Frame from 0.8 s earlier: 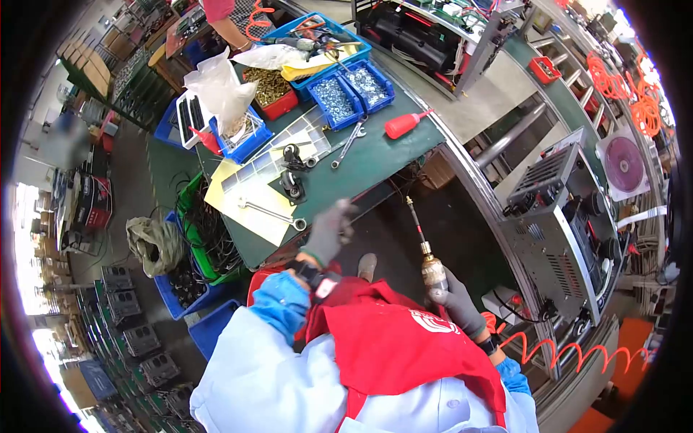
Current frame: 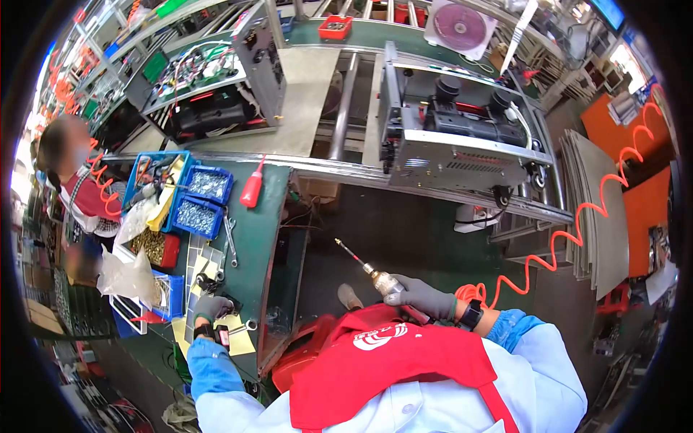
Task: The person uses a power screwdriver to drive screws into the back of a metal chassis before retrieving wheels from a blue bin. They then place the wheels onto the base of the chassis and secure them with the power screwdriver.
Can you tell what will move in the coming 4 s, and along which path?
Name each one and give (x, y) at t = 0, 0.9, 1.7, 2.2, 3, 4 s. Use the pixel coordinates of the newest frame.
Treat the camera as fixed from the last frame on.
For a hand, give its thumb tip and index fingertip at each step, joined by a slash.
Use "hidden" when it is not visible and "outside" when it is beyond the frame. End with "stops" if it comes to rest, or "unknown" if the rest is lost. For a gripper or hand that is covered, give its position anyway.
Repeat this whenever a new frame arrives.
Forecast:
pneumatic power screwdriver: (386, 284) (450, 263) (427, 228) (428, 225) (427, 223) (432, 281)
black caster wheel: (225, 305) (423, 201) (421, 155) (424, 155) (420, 160) (415, 167)
left hand: (230, 302)/(227, 305) (418, 199)/(416, 219) (422, 158)/(415, 175) (427, 157)/(418, 174) (421, 159)/(416, 173) (388, 208)/(397, 211)
right hand: (388, 299)/(381, 281) (446, 284)/(442, 255) (425, 236)/(420, 223) (427, 235)/(419, 227) (422, 234)/(417, 222) (429, 306)/(427, 274)

